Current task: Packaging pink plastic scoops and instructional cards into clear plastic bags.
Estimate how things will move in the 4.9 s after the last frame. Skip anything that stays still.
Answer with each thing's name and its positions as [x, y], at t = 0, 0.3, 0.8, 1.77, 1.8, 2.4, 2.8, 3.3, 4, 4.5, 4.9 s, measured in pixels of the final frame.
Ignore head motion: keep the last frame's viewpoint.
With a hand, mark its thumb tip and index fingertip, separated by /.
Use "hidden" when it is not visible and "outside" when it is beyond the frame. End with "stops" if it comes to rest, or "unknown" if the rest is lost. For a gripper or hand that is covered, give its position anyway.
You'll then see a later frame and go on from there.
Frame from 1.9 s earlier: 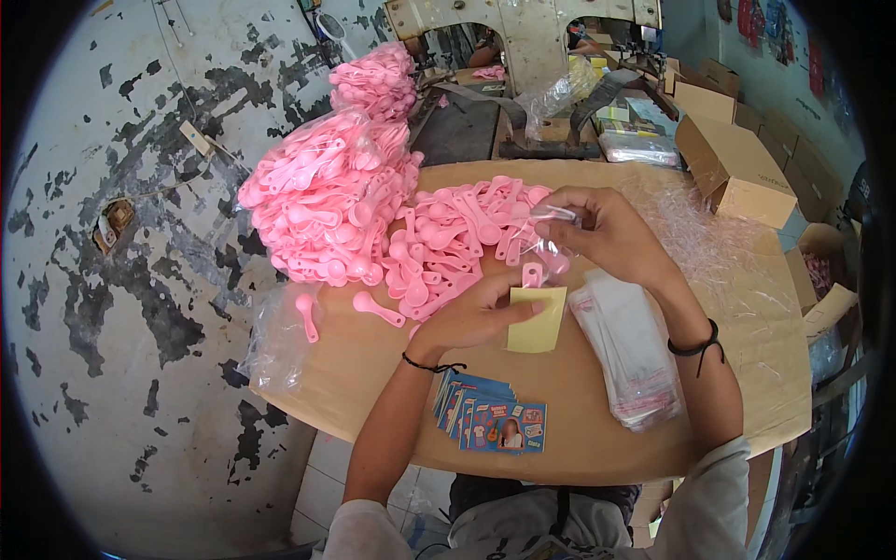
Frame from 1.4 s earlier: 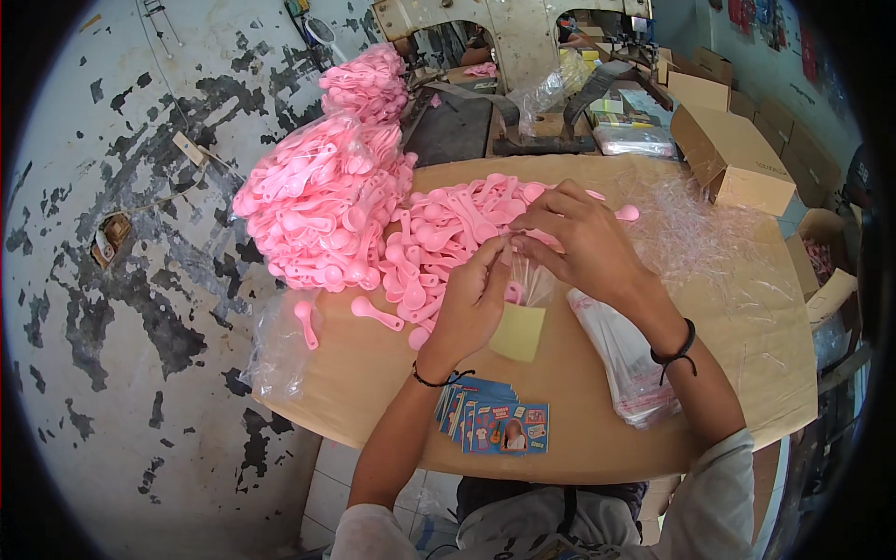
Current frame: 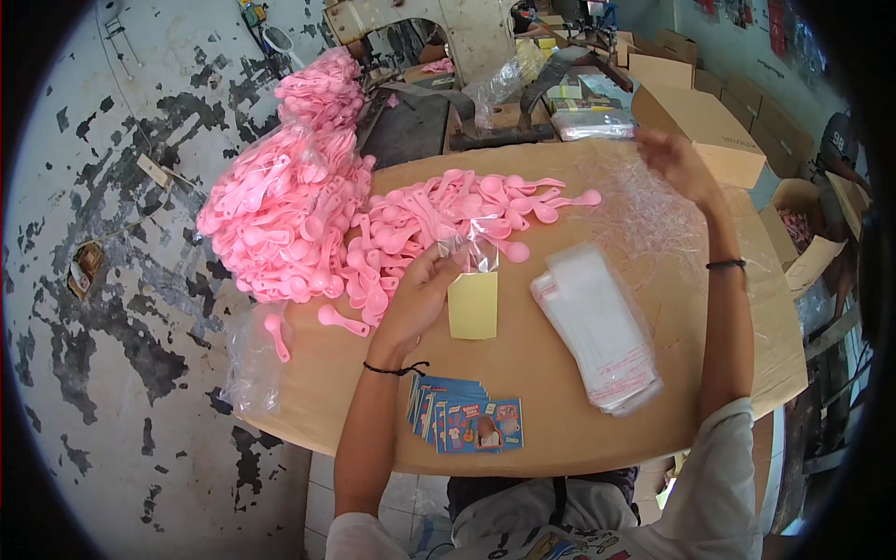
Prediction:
clear bag packed with card and pink scoop: [473, 287] [484, 275] [473, 285] [501, 283] [502, 280] [754, 352] hidden hidden hidden hidden hidden
clear plastic bag: hidden hidden hidden hidden hidden [601, 326] [601, 326] [603, 327] [384, 241] [365, 238] [362, 232]
blue picture card with yellow back: [484, 424] [484, 424] [484, 424] [484, 424] [484, 424] [484, 424] [484, 424] [484, 424] [484, 424] [480, 418] [491, 240]
left hand: [457, 248]/[469, 241] [458, 249]/[473, 241] [445, 237]/[463, 225] [466, 271]/[466, 267] [470, 274]/[467, 269] [498, 282]/[497, 262] [536, 324]/[547, 305] [570, 378]/[587, 333] [389, 222]/[407, 206] [416, 228]/[432, 221] [396, 220]/[410, 207]
right hand: [647, 158]/[636, 143] [544, 207]/[529, 192] [482, 250]/[472, 243] [516, 232]/[500, 228] [516, 229]/[500, 221] [777, 325]/[780, 311] [781, 446]/[787, 440] [637, 316]/[642, 306] [477, 376]/[479, 336] [483, 401]/[492, 379] [498, 247]/[495, 248]

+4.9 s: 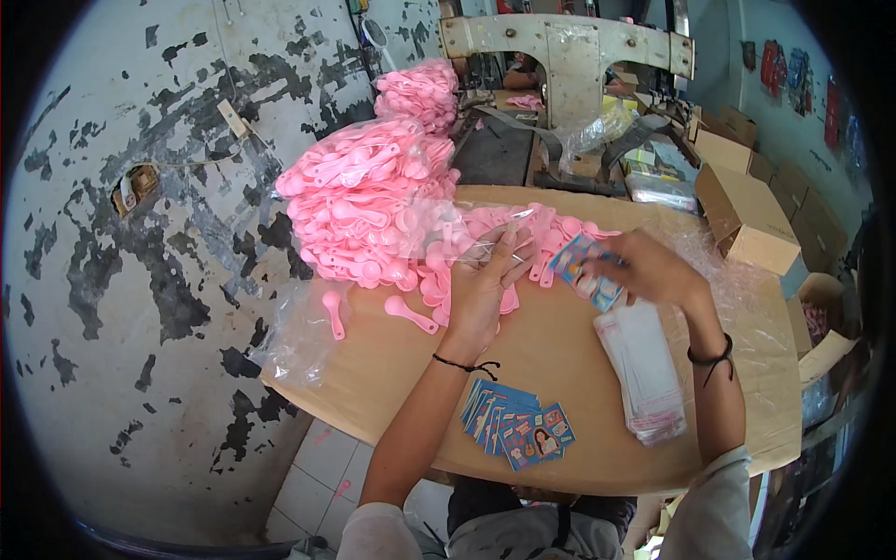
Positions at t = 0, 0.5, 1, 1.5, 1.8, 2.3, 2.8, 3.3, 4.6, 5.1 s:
clear plastic bag: [469, 235] [479, 231] [518, 244] [524, 270] [483, 250] [501, 255] [496, 252] [514, 256] [591, 290] [579, 301]
blue picture card with yellow back: [585, 272] [565, 274] [526, 244] [508, 268] [449, 248] [472, 251] [462, 252] [479, 259] [593, 305] [577, 319]
pink plastic scoop: [644, 258] [644, 258] [644, 258] [644, 258] [644, 258] [638, 246] [631, 234] [562, 239] [585, 289] [565, 286]
left hand: [509, 233]/[516, 226] [537, 251]/[540, 244] [545, 258]/[550, 251] [546, 262]/[540, 222] [512, 248]/[499, 220] [527, 254]/[519, 217] [516, 250]/[506, 211] [524, 256]/[520, 227] [590, 318]/[583, 273] [577, 312]/[575, 305]
right hand: [589, 279]/[581, 280] [564, 275]/[559, 270] [548, 262]/[541, 259] [546, 269]/[536, 263] [575, 258]/[574, 250] [613, 274]/[608, 265] [645, 204]/[645, 203] [606, 217]/[605, 222] [600, 245]/[595, 249] [613, 241]/[600, 240]

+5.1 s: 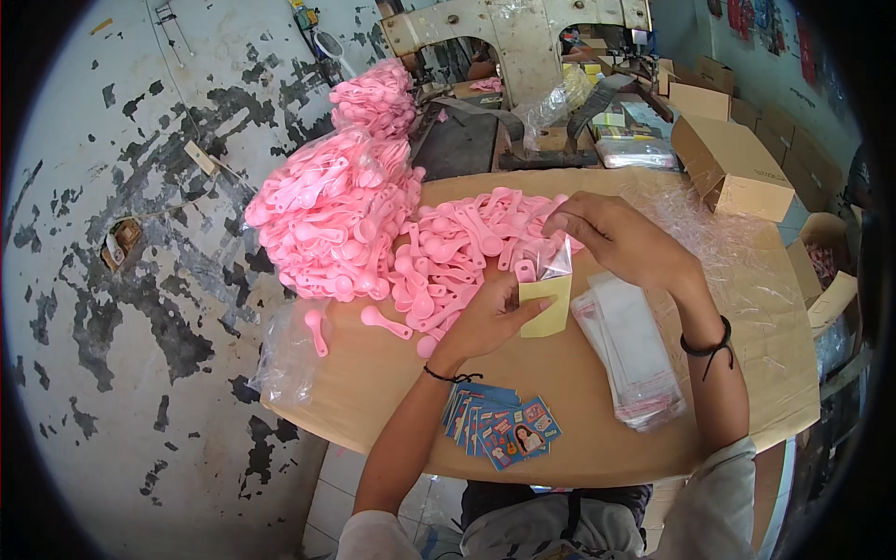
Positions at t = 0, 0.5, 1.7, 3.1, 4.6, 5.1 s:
clear plastic bag: [545, 287] [545, 289] [538, 300] [522, 292] [532, 303] [536, 304]
blue picture card with yellow back: [543, 307] [542, 308] [538, 321] [522, 306] [533, 310] [536, 310]
left hand: [547, 298]/[546, 290] [546, 301]/[543, 294] [519, 267]/[532, 257] [502, 255]/[513, 256] [495, 265]/[508, 268] [504, 270]/[502, 274]
right hand: [565, 219]/[556, 219] [569, 248]/[561, 244] [552, 235]/[542, 219] [702, 158]/[698, 143] [561, 261]/[545, 264] [569, 252]/[552, 259]

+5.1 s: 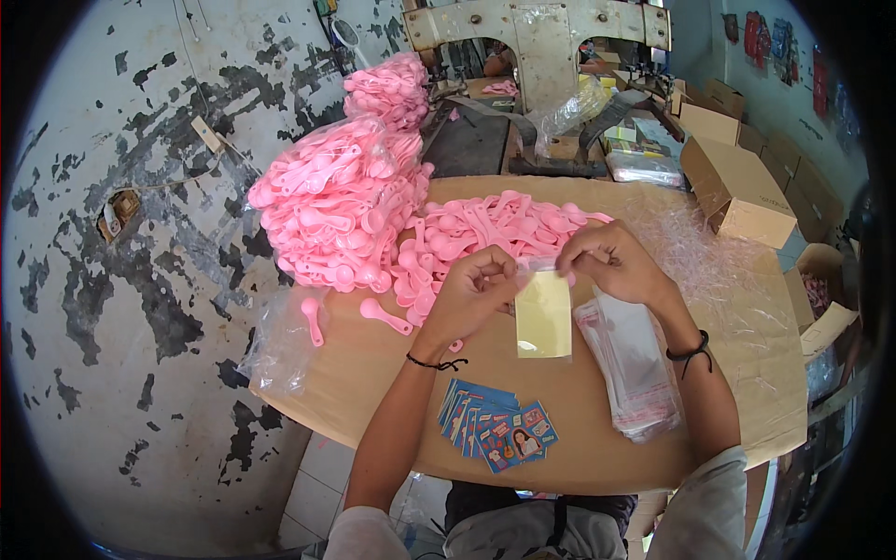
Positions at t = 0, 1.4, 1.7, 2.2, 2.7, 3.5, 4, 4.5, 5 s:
clear plastic bag: hidden [635, 361] [636, 354] [666, 270] [655, 334] [494, 266] [479, 250] [466, 247] [489, 246]
blue picture card with yellow back: [511, 444] [511, 444] [511, 444] [511, 444] [511, 444] [515, 445] [546, 322] [524, 240] [506, 249]
left hand: [514, 271]/[512, 276] [591, 398]/[609, 357] [601, 383]/[619, 352] [602, 386]/[616, 363] [603, 387]/[621, 354] [482, 236]/[487, 222] [495, 239]/[498, 230] [478, 233]/[487, 225] [489, 236]/[507, 237]
right hand: [580, 259]/[563, 264] [655, 349]/[665, 336] [651, 339]/[663, 343] [685, 271]/[688, 277] [663, 317]/[667, 329] [540, 435]/[529, 395] [563, 319]/[557, 312] [543, 247]/[542, 257] [527, 259]/[525, 262]

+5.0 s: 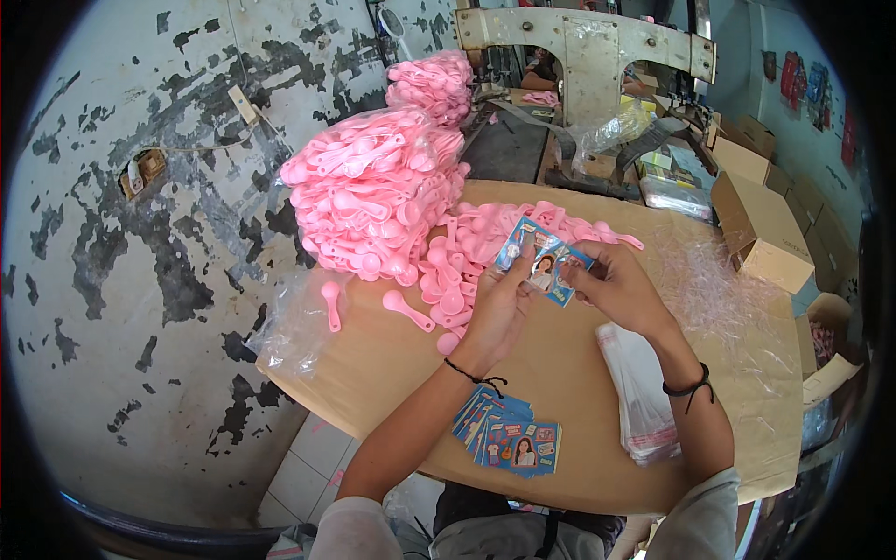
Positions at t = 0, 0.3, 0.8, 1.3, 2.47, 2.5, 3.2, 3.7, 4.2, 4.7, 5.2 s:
clear plastic bag: [525, 255] [517, 247] [494, 243] [507, 248] [472, 252] [473, 249] [502, 257] [593, 245] [592, 287] [559, 310] [557, 312]
blue picture card with yellow back: [543, 260] [526, 254] [494, 252] [497, 254] [443, 244] [442, 243] [472, 258] [568, 252] [590, 295] [556, 334] [556, 330]
pink plastic scoop: hidden hidden hidden hidden [529, 280] [529, 280] [543, 259] [624, 240] [593, 287] [570, 300] [566, 296]
left hand: [526, 246]/[543, 248] [544, 253]/[551, 239] [480, 219]/[518, 192] [500, 236]/[509, 201] [508, 266]/[491, 209] [506, 261]/[488, 210] [512, 250]/[505, 217] [531, 258]/[528, 223] [606, 304]/[609, 261] [559, 280]/[577, 274] [545, 270]/[557, 252]
right hand: [560, 273]/[557, 275] [562, 273]/[553, 269] [520, 253]/[517, 257] [525, 247]/[521, 252] [517, 303]/[517, 283] [518, 297]/[521, 275] [553, 256]/[547, 254] [642, 238]/[638, 233] [598, 247]/[599, 244] [582, 255]/[574, 231] [561, 260]/[556, 243]

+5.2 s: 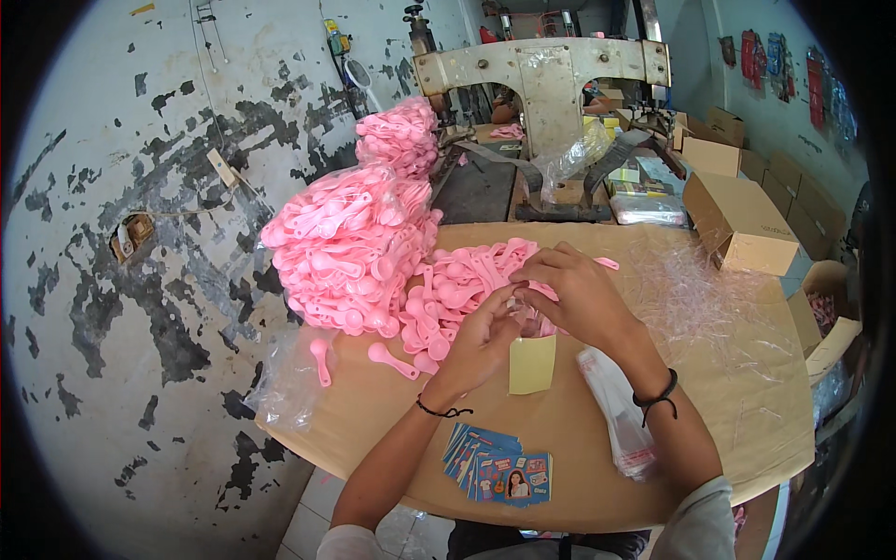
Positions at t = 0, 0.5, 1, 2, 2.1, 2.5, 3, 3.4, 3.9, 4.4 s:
clear plastic bag: [532, 346] [518, 369] [522, 348] [507, 335] [506, 343] [514, 339] [515, 348] [517, 332] [689, 187] [765, 523]
blue picture card with yellow back: [531, 364] [512, 387] [523, 367] [506, 354] [505, 359] [513, 350] [516, 355] [518, 340] [682, 204] [765, 524]
pink plastic scoop: [539, 329] [538, 347] [538, 324] [519, 310] [518, 316] [526, 300] [523, 309] [525, 290] hidden hidden
clear plastic bag: hidden hidden hidden hidden hidden [568, 475] [568, 475] [568, 475] [577, 486] [572, 455]
left hand: [515, 307]/[526, 288] [514, 328]/[524, 315] [507, 303]/[517, 285] [491, 284]/[514, 277] [493, 287]/[516, 283] [502, 296]/[515, 288] [494, 309]/[504, 312] [513, 315]/[489, 307] [597, 453]/[574, 423] [603, 420]/[588, 424]
right hand: [528, 296]/[523, 280] [532, 311]/[530, 304] [654, 227]/[642, 234] [521, 309]/[520, 303] [521, 314]/[517, 308] [535, 295]/[525, 286] [556, 305]/[535, 304] [553, 286]/[541, 273] [741, 172]/[735, 141] [781, 526]/[786, 518]

